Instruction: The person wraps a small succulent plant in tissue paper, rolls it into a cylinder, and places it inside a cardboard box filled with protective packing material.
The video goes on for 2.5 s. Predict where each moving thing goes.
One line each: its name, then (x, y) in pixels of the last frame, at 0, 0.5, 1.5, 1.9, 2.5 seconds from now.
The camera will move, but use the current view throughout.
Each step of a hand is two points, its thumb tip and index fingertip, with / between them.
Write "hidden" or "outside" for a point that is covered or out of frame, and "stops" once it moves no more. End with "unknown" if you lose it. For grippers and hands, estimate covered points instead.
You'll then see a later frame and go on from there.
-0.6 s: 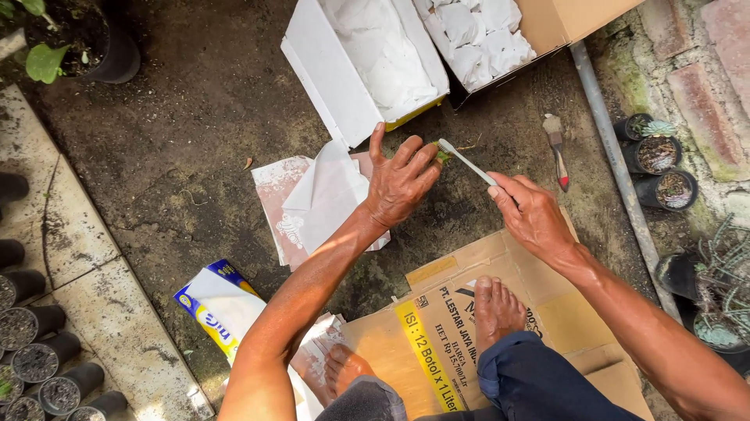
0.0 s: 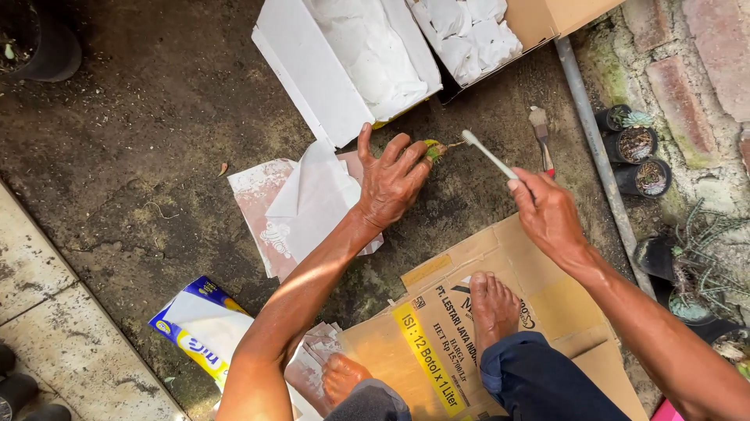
pale toothbrush: (493, 158) (490, 147) (487, 163) (482, 170) (485, 163)
right hand: (511, 190)/(507, 176) (511, 181)/(511, 164) (497, 198)/(493, 187) (498, 199)/(493, 187) (507, 196)/(504, 181)

